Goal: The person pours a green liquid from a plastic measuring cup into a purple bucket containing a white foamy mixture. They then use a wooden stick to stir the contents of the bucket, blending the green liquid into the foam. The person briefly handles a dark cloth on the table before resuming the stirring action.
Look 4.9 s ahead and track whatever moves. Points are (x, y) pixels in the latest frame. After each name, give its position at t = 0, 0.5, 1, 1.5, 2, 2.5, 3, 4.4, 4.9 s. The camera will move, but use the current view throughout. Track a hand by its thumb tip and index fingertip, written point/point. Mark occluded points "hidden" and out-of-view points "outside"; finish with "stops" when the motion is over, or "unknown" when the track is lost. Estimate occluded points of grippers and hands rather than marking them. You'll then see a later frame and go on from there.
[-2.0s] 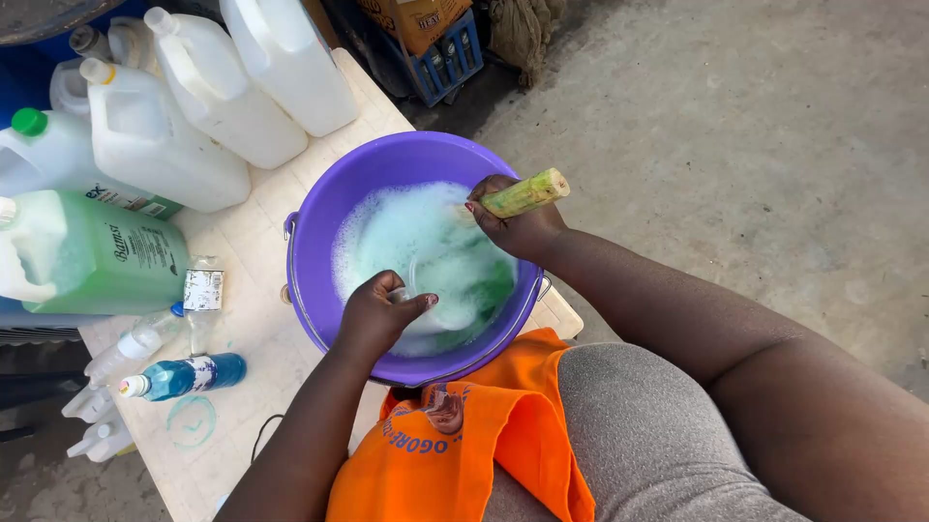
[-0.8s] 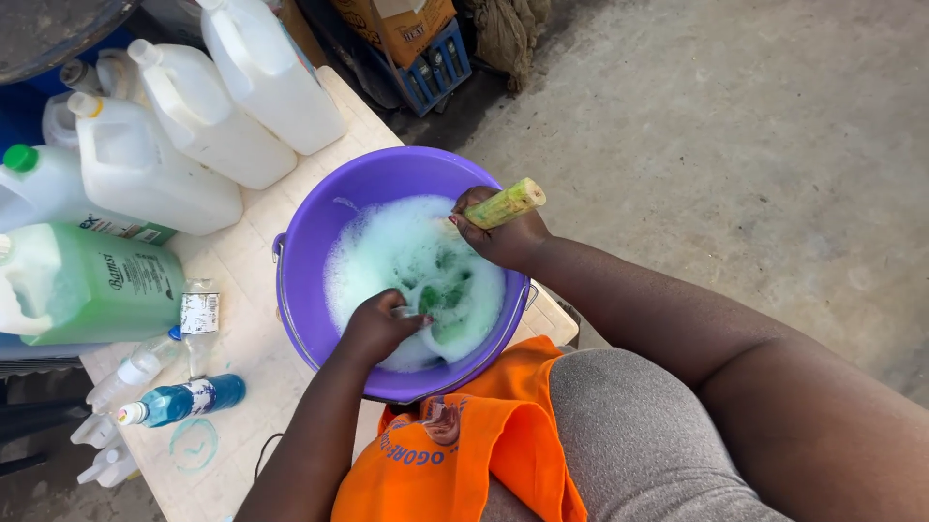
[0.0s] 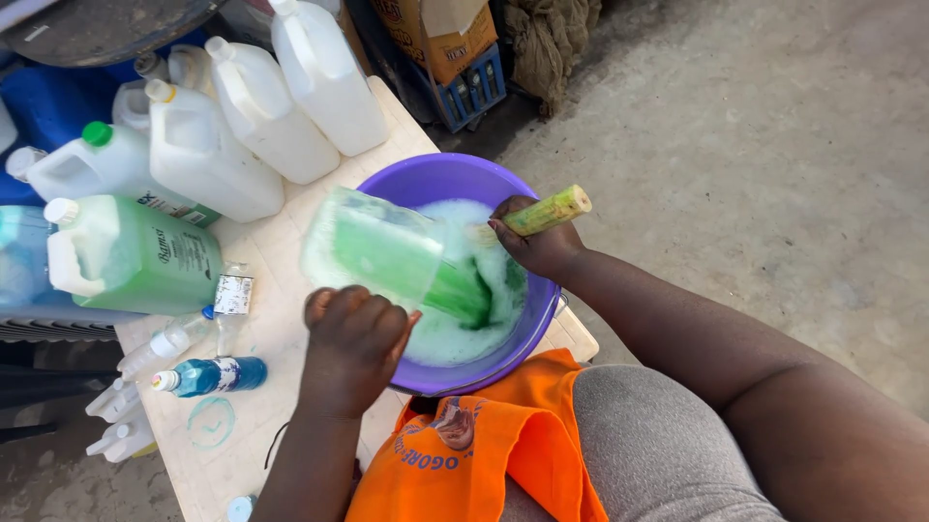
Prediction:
clear plastic measuring cup: (374, 249) (389, 260) (457, 295) (374, 263) (418, 263) (403, 303) (393, 318) (456, 303) (378, 282)
left hand: (410, 315)/(395, 326) (415, 302)/(389, 305) (468, 314)/(452, 305) (423, 312)/(399, 326) (429, 324)/(425, 335) (425, 349)/(412, 358) (411, 353)/(381, 370) (453, 317)/(436, 306) (415, 310)/(399, 302)

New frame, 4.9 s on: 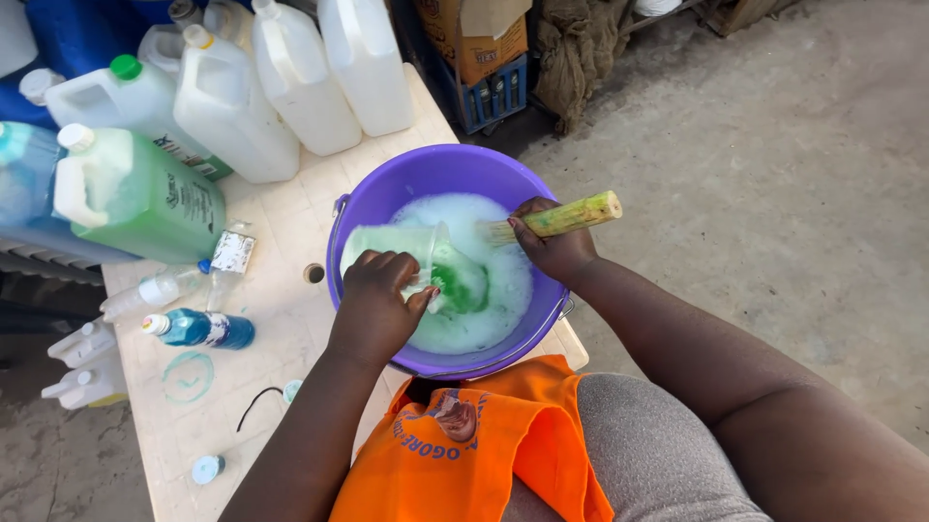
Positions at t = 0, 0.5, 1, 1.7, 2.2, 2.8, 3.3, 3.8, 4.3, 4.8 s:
clear plastic measuring cup: (396, 258) (421, 240) (441, 285) (395, 229) (408, 267) (392, 248) (407, 226) (382, 226) (401, 234) (397, 227)
left hand: (428, 292)/(415, 281) (434, 292)/(441, 297) (425, 275)/(411, 281) (428, 286)/(413, 295) (436, 319)/(440, 301) (425, 299)/(410, 308) (414, 287)/(409, 294) (411, 281)/(390, 279) (416, 289)/(398, 292) (415, 284)/(395, 286)
right hand: (513, 221)/(519, 220) (514, 219)/(518, 219) (513, 219)/(519, 221) (514, 217)/(517, 217) (514, 215)/(517, 220) (515, 216)/(517, 217) (516, 215)/(518, 216) (517, 214)/(524, 206) (500, 235)/(506, 226) (500, 232)/(501, 223)

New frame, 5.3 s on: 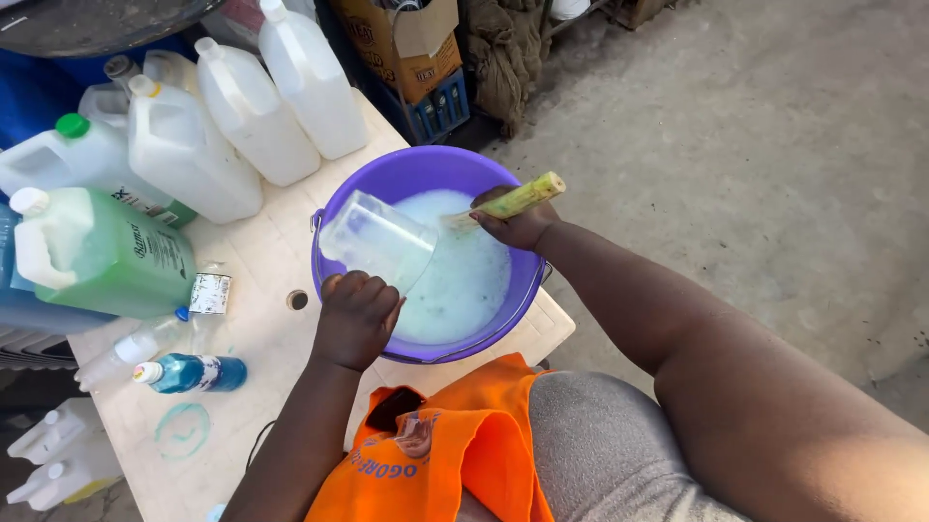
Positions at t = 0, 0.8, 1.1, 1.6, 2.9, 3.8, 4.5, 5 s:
clear plastic measuring cup: (379, 244) (294, 333) (306, 348) (295, 362) stops
wooden stirring stick: (508, 203) (514, 200) (513, 201) (518, 196) (543, 183) (468, 181) (484, 157) (496, 237)
left hand: (397, 296)/(383, 311) (293, 363)/(299, 380) (302, 373)/(297, 387) (300, 386)/(299, 369) (360, 305)/(316, 266) (336, 291)/(309, 272) stops
right hand: (480, 215)/(475, 208) (481, 213)/(479, 207) (478, 211)/(480, 208) (482, 205)/(484, 202) (531, 151)/(537, 167) (441, 180)/(447, 183) (457, 154)/(469, 147) (479, 267)/(479, 258)

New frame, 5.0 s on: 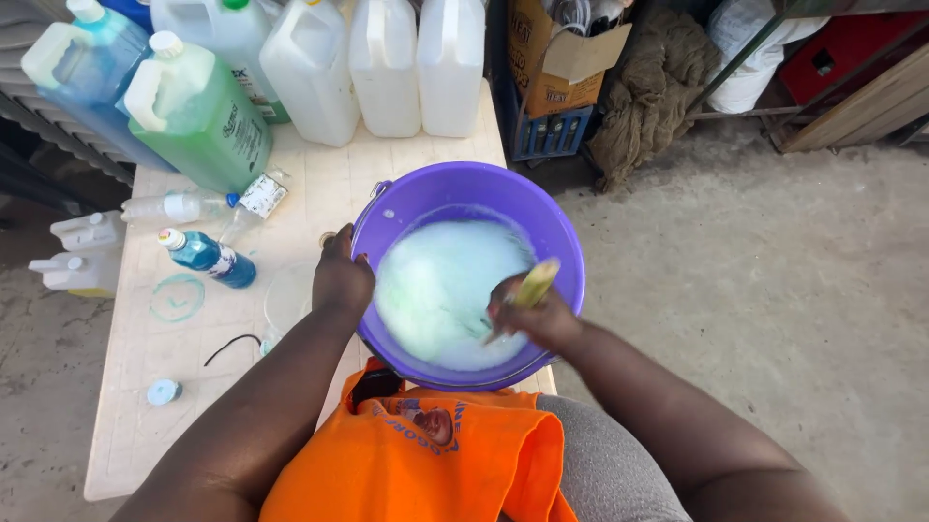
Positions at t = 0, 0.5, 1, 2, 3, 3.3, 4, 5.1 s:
wooden stirring stick: (525, 296) (459, 232) (503, 254) (553, 257) (532, 233) (547, 253) (524, 353) (444, 337)
left hand: (361, 258)/(349, 229) (360, 258)/(349, 231) (360, 257)/(349, 229) (359, 256)/(348, 230) (359, 255)/(348, 230) (359, 256)/(349, 232) (353, 247)/(351, 228) (255, 402)/(255, 397)
right hand: (494, 313)/(499, 306) (436, 228)/(435, 232) (482, 246)/(492, 272) (526, 256)/(536, 254) (515, 215)/(524, 229) (519, 250)/(533, 258) (497, 334)/(500, 364) (391, 335)/(422, 342)

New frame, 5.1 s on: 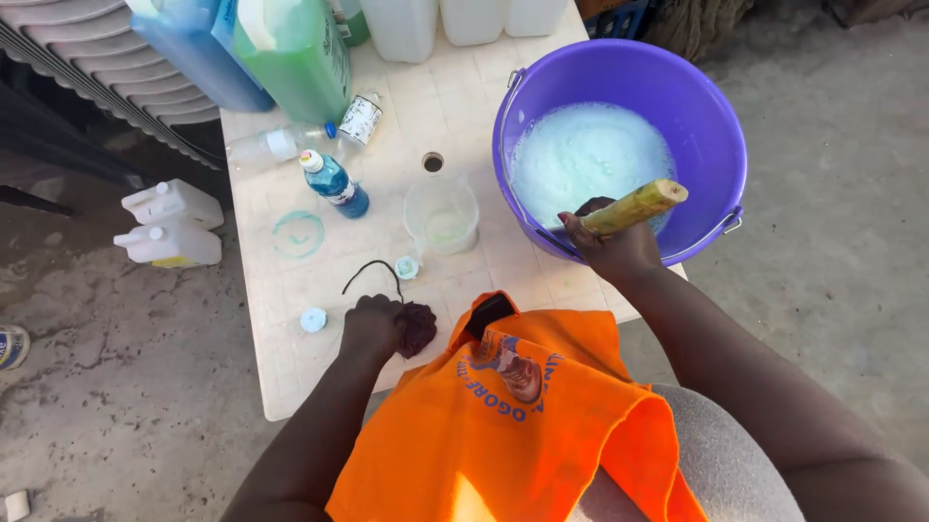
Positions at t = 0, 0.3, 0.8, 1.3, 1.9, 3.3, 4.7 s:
wooden stirring stick: (615, 216) (618, 220) (622, 221) (635, 232) (624, 229) (632, 225) (623, 228)
dark maroon cloth: (414, 328) (399, 331) (284, 261) (278, 233) (285, 234) (287, 227) (289, 249)
left hand: (400, 322)/(396, 319) (371, 296)/(378, 300) (257, 234)/(249, 240) (283, 259)/(280, 256) (259, 259)/(245, 254) (299, 269)/(308, 259) (427, 317)/(433, 285)

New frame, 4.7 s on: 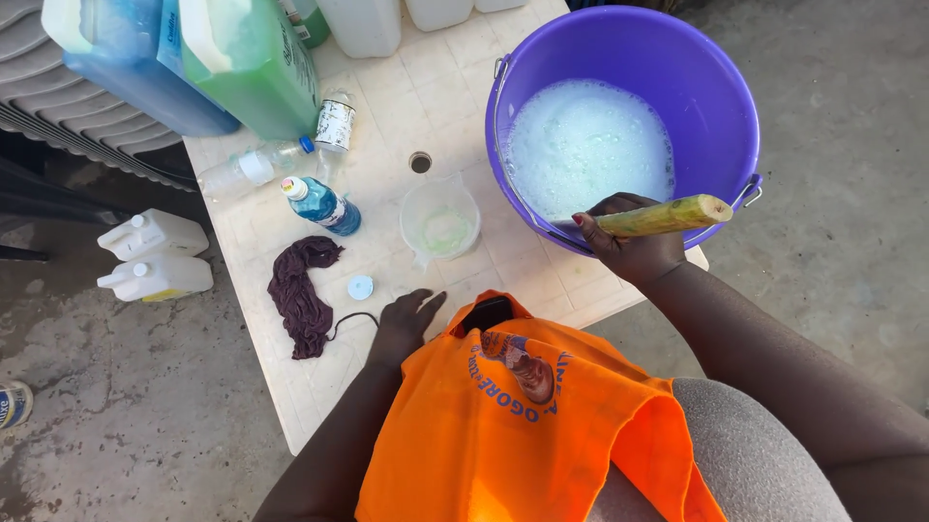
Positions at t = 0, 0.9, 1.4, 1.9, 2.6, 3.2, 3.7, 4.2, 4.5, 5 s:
dark maroon cloth: (299, 293) (299, 293) (299, 293) (291, 283) (307, 272) (321, 266) (326, 268) (308, 282) stops
white green-stained bottle cap: hidden (326, 298) (323, 297) (323, 297) (323, 297) (323, 297) (323, 297) (329, 287) (332, 281) (352, 317)
left hand: (442, 327)/(444, 294) (329, 290)/(327, 283) (263, 334)/(270, 329) (293, 318)/(290, 311) (316, 292)/(320, 287) (370, 294)/(375, 292) (328, 282)/(322, 274) (352, 303)/(355, 266) (338, 282)/(337, 263) (366, 320)/(345, 290)

